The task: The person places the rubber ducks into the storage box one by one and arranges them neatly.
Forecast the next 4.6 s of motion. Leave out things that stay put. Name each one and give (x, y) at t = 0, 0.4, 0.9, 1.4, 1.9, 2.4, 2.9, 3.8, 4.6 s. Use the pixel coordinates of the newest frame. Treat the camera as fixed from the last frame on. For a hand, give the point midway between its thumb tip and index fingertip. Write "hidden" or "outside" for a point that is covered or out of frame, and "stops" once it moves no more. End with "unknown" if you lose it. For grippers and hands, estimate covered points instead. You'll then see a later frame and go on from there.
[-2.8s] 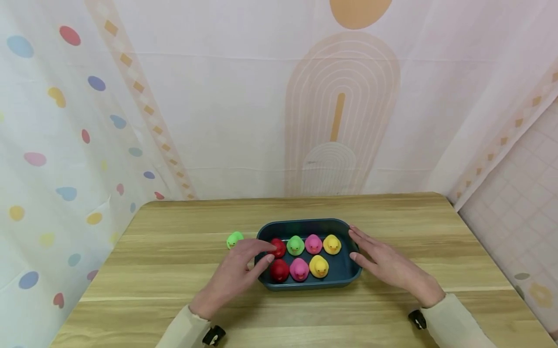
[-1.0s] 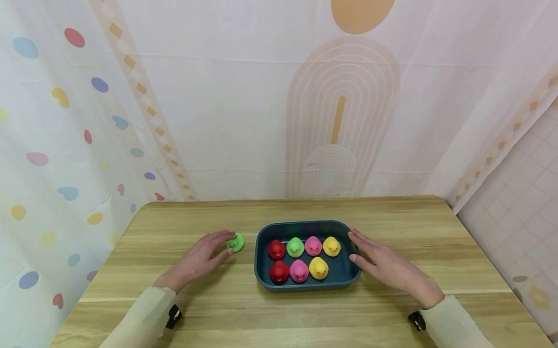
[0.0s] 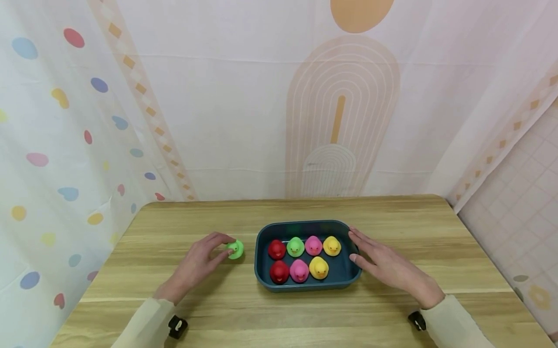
green rubber duck: (235, 249) (238, 252) (247, 256) (262, 256) (279, 255) (296, 255) (317, 261) (334, 258) (338, 264)
left hand: (222, 246) (225, 249) (234, 254) (250, 255) (266, 253) (283, 255) (304, 261) (325, 257) (326, 259)

